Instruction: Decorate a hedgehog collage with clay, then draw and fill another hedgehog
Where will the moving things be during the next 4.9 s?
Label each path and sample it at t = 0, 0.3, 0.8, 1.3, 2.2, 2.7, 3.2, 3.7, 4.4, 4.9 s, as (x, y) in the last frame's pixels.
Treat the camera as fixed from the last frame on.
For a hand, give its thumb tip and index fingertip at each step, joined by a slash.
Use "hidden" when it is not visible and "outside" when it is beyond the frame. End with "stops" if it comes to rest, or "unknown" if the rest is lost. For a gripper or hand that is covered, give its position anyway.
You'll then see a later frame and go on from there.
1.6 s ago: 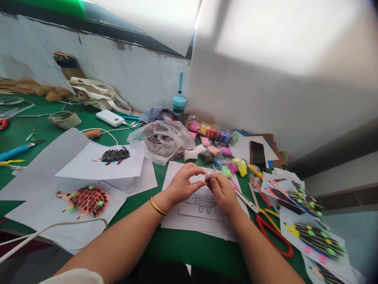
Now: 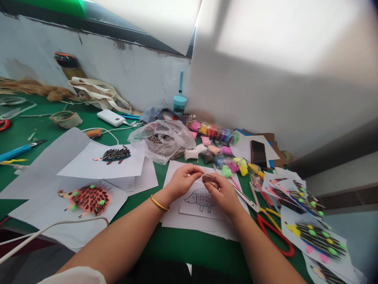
brown clay packet: (210, 180) (207, 180) (208, 182) (208, 175) (206, 178) (207, 183) (207, 178) (207, 174) (203, 175) (203, 165)
left hand: (201, 174)/(203, 175) (201, 172)/(201, 174) (207, 179)/(206, 181) (199, 168)/(196, 170) (202, 172)/(200, 172) (207, 181)/(206, 182) (202, 173)/(200, 175) (201, 172)/(200, 170) (195, 167)/(195, 170) (191, 170)/(193, 165)
right hand: (206, 183)/(204, 178) (206, 183)/(201, 176) (200, 186)/(198, 177) (211, 182)/(212, 173) (214, 180)/(209, 170) (202, 186)/(198, 182) (206, 184)/(203, 174) (212, 178)/(209, 172) (205, 182)/(205, 171) (215, 175)/(213, 167)

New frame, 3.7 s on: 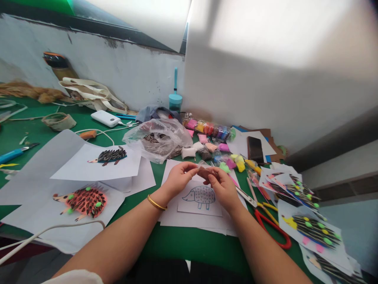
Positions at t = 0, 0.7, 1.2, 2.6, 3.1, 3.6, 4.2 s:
brown clay packet: (204, 172) (201, 173) (199, 163) stops
peach clay packet: (211, 147) (211, 147) (211, 147) (205, 176) (204, 177) (204, 177) (207, 172)
left hand: (199, 170)/(198, 168) (192, 165)/(192, 168) (189, 168)/(191, 164) (199, 171)/(201, 175) (198, 172)/(200, 175) (199, 173)/(198, 174) (194, 166)/(195, 167)
right hand: (209, 176)/(207, 170) (203, 180)/(202, 169) (212, 173)/(210, 165) (201, 182)/(202, 172) (202, 182)/(202, 173) (203, 181)/(200, 171) (208, 172)/(209, 166)

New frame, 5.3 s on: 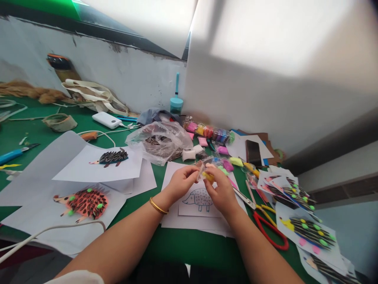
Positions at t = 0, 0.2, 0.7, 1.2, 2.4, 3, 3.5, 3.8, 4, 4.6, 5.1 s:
left hand: (200, 173)/(202, 175) (200, 174)/(200, 177) (199, 170)/(197, 172) (200, 177)/(201, 176) (202, 178)/(200, 180) (203, 181)/(199, 183) (202, 180)/(199, 182) (204, 182)/(203, 182) (203, 181)/(201, 184) (201, 180)/(199, 185) (193, 167)/(196, 166)
right hand: (206, 180)/(204, 172) (206, 180)/(205, 172) (208, 181)/(207, 172) (207, 180)/(206, 170) (203, 182)/(201, 173) (204, 182)/(198, 180) (206, 181)/(198, 180) (206, 182)/(200, 178) (206, 182)/(201, 181) (204, 182)/(203, 185) (207, 178)/(205, 178)

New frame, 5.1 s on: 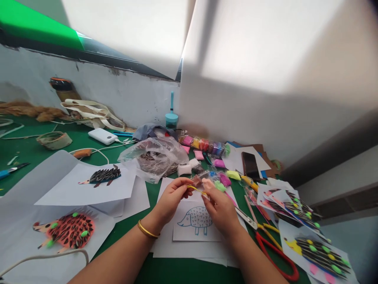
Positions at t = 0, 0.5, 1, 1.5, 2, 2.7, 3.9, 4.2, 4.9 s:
yellow clay packet: (204, 194) (205, 195) (206, 197) (201, 196) (200, 194) (203, 193) (202, 196) (201, 195) (227, 182)
small piece of yellow clay: (191, 187) (183, 185) (185, 191) (186, 193) (191, 192) hidden hidden hidden (186, 190)
left hand: (188, 186)/(192, 183) (183, 177)/(183, 183) (196, 189)/(195, 189) (199, 193)/(194, 195) (197, 196)/(198, 192) (198, 196)/(196, 198) (199, 199)/(200, 198) (195, 196)/(197, 198) (193, 194)/(196, 182)
right hand: (204, 197)/(202, 197) (205, 197)/(201, 193) (204, 197)/(207, 194) (202, 201)/(205, 192) (205, 196)/(205, 200) (205, 198)/(202, 199) (210, 196)/(207, 198) (206, 200)/(205, 189) (224, 191)/(218, 177)

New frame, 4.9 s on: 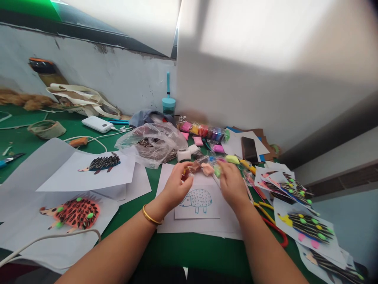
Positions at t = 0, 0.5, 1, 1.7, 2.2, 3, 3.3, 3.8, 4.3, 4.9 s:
yellow clay packet: (224, 165) (232, 168) stops
small piece of yellow clay: (185, 174) (194, 174) (200, 180) (203, 180) (200, 182) (202, 184) stops
left hand: (191, 177)/(194, 166) (195, 173)/(194, 175) (192, 169)/(197, 176) (199, 176)/(200, 175) (198, 175)/(197, 187) (200, 177)/(199, 191) stops
right hand: (222, 174)/(216, 161) (205, 181)/(199, 172) (203, 182)/(202, 184) (206, 178)/(203, 180) (200, 184)/(197, 181) (199, 186)/(201, 185) (199, 188)/(196, 180) (199, 187)/(201, 179) (198, 189)/(195, 180) (199, 188)/(196, 184)

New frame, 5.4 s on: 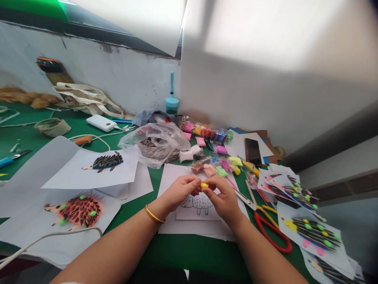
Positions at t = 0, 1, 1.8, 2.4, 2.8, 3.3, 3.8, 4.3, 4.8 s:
left hand: (204, 180)/(201, 190) (205, 182)/(203, 193) (203, 179)/(201, 190) (205, 185)/(202, 190) (205, 185)/(204, 189) (199, 174)/(202, 187) (203, 180)/(201, 180) (203, 182)/(201, 183) (203, 184)/(204, 183)
right hand: (203, 188)/(202, 185) (202, 189)/(203, 187) (202, 187)/(200, 185) (199, 189)/(198, 182) (201, 189)/(198, 181) (206, 184)/(201, 181) (204, 184)/(201, 176) (204, 185)/(202, 186) (203, 186)/(202, 190)

